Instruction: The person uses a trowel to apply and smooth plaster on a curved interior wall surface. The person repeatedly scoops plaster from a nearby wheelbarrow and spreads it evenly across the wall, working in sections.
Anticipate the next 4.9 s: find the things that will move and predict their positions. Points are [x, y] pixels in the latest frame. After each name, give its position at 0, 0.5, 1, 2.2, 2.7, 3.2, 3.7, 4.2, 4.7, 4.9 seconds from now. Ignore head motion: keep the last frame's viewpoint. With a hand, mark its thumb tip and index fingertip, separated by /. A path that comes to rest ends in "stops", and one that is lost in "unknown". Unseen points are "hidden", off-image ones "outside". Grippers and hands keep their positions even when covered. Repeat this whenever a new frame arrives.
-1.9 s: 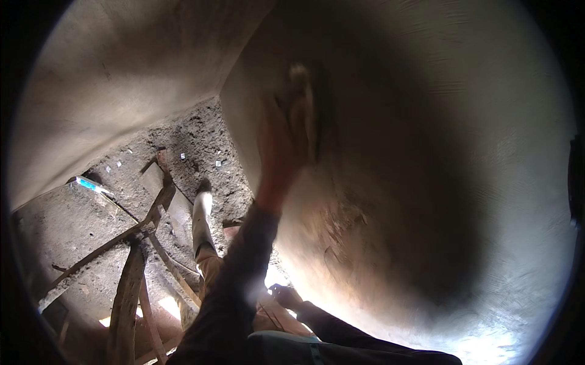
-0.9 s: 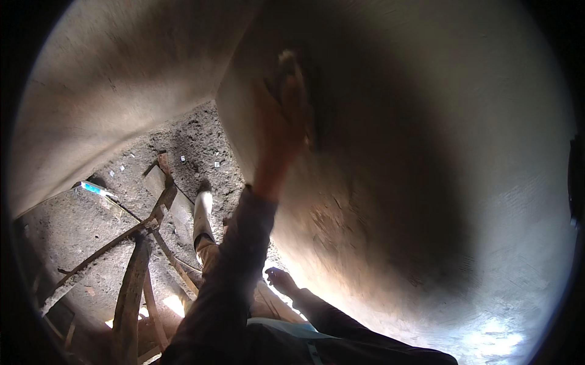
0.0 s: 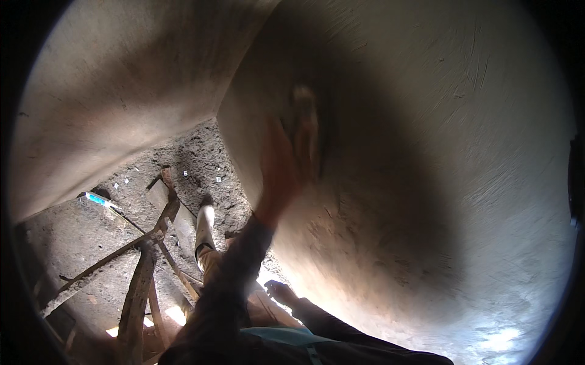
plastering float trowel: [308, 130] [325, 128] [345, 93] [305, 96] [306, 91] [337, 29] outside hidden outside [369, 44]
left hand: [306, 128]/[287, 117] [325, 128]/[296, 108] [343, 108]/[305, 77] [309, 88]/[271, 56] [306, 86]/[283, 69] [337, 23]/[308, 14] unknown
right hand: [268, 285]/[265, 286] [266, 284]/[264, 283] [266, 285]/[264, 282] [267, 277]/[262, 274] [269, 278]/[264, 276] [272, 278]/[267, 277] [272, 279]/[267, 277] [275, 275]/[271, 271] [269, 276]/[264, 274] [269, 275]/[264, 272]

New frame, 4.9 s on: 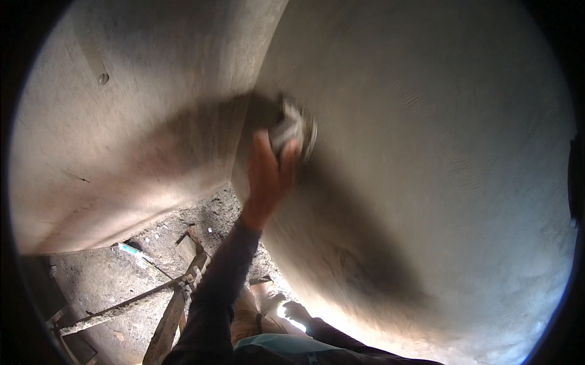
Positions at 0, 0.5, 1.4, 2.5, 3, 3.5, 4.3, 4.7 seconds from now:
plastering float trowel: [294, 133] [312, 135] [351, 199] [325, 63] [300, 68] [366, 110] [363, 32] [382, 67]
left hand: [291, 142]/[273, 129] [310, 140]/[286, 133] [352, 206]/[330, 189] [331, 50]/[292, 41] [302, 66]/[271, 52] [365, 112]/[331, 95] [383, 15]/[314, 2] [403, 57]/[337, 30]
right hand: [286, 309]/[282, 307] [289, 310]/[285, 306] [293, 311]/[290, 308] [290, 299]/[287, 298] [288, 294]/[285, 294] [286, 297]/[285, 292] [290, 290]/[286, 291] [289, 292]/[284, 291]

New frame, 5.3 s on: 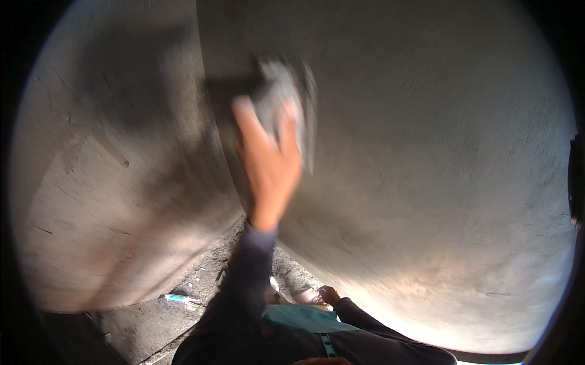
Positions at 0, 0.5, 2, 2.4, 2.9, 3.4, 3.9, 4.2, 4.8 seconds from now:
plastering float trowel: [286, 111] [320, 135] [356, 196] [357, 112] [326, 99] [316, 145] [280, 133] [318, 208] [287, 166]
left hand: [293, 115]/[262, 108] [325, 144]/[295, 131] [344, 170]/[310, 157] [366, 117]/[321, 104] [330, 100]/[282, 94] [317, 152]/[288, 142] [284, 135]/[255, 133] [319, 219]/[295, 209] [286, 168]/[263, 164]
right hand: [318, 290]/[315, 291] [312, 289]/[311, 292] [314, 293]/[312, 295] [321, 291]/[318, 291] [322, 289]/[319, 290] [329, 290]/[326, 290] stops

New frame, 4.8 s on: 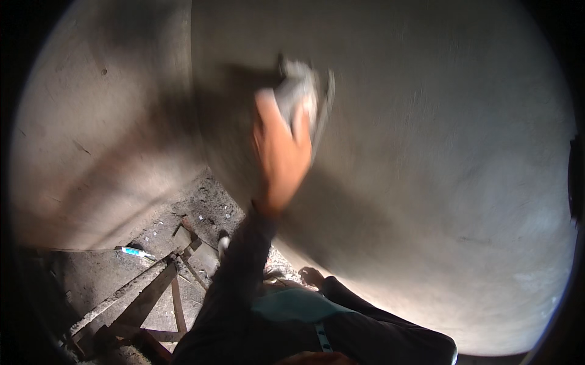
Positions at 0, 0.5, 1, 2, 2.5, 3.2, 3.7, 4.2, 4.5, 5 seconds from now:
plastering float trowel: [304, 104] [316, 94] [300, 188] [342, 209] [360, 220] [413, 198] [451, 244] [355, 216] [272, 138] [250, 132]
left hand: [303, 106]/[276, 95] [312, 94]/[279, 76] [297, 191]/[280, 180] [341, 220]/[324, 200] [358, 233]/[343, 213] [403, 207]/[386, 185] [437, 239]/[433, 236] [350, 228]/[332, 216] [271, 138]/[257, 139] [247, 127]/[239, 133]
right hand: [299, 272]/[297, 273] [300, 271]/[298, 272] [305, 276]/[304, 277] [304, 277]/[302, 277] [306, 281]/[304, 277] [307, 278]/[304, 278] [300, 278]/[297, 277] [306, 283]/[304, 282] [311, 284]/[309, 283] [306, 289]/[303, 286]

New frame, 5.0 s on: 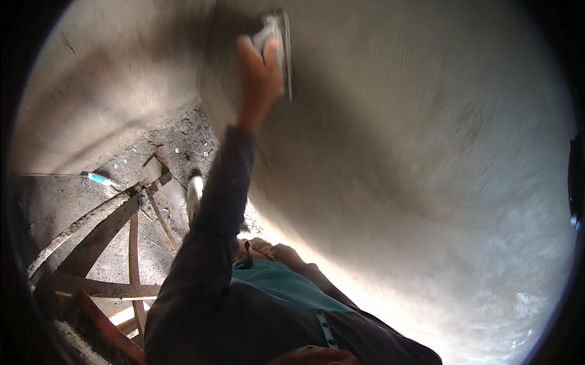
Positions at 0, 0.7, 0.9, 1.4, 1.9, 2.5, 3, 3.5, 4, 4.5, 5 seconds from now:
plastering float trowel: [275, 50] [315, 159] [292, 58] [298, 69] [297, 61] [296, 10] outside [315, 131] [281, 104] [260, 61] [248, 11]
left hand: [274, 43]/[260, 49] [314, 158]/[296, 141] [294, 48]/[276, 50] [298, 67]/[278, 62] [299, 58]/[279, 53] [293, 5]/[272, 5] outside [315, 139]/[287, 119] [282, 100]/[255, 83] [262, 50]/[233, 39] [247, 6]/[233, 12]
right hand: [275, 253]/[272, 249] [279, 247]/[274, 247] [274, 248]/[271, 248] [270, 252]/[267, 249] [271, 251]/[268, 250] [268, 247]/[264, 243] [271, 245]/[268, 241] [273, 247]/[269, 244] [269, 251]/[264, 247] [269, 250]/[265, 247] [264, 237]/[259, 237]

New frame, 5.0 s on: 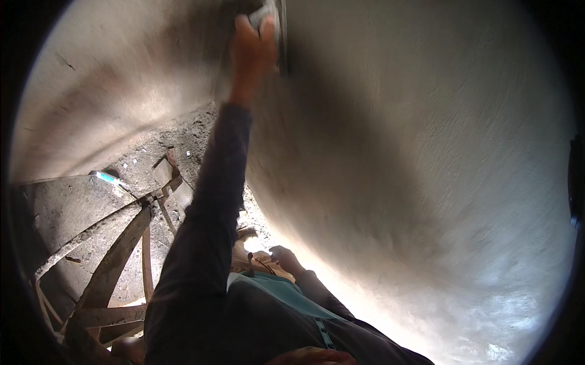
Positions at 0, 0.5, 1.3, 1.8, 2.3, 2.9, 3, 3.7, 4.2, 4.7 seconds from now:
plastering float trowel: [272, 29] [273, 85] [274, 121] [254, 81] [261, 87] [255, 94] [248, 81] [255, 117] [244, 106] [254, 117]
left hand: [272, 23]/[255, 28] [270, 75]/[247, 72] [272, 114]/[259, 111] [248, 68]/[238, 68] [257, 72]/[249, 77] [253, 81]/[244, 82] [247, 71]/[237, 73] [256, 113]/[245, 110] [241, 103]/[237, 105] [249, 107]/[243, 111]
right hand: [275, 252]/[270, 251] [283, 259]/[278, 256] [275, 275]/[270, 270] [283, 267]/[278, 263] [287, 273]/[282, 269] [284, 269]/[279, 267] [281, 270]/[277, 267] [281, 272]/[275, 269] [287, 265]/[282, 264] [288, 269]/[283, 266]

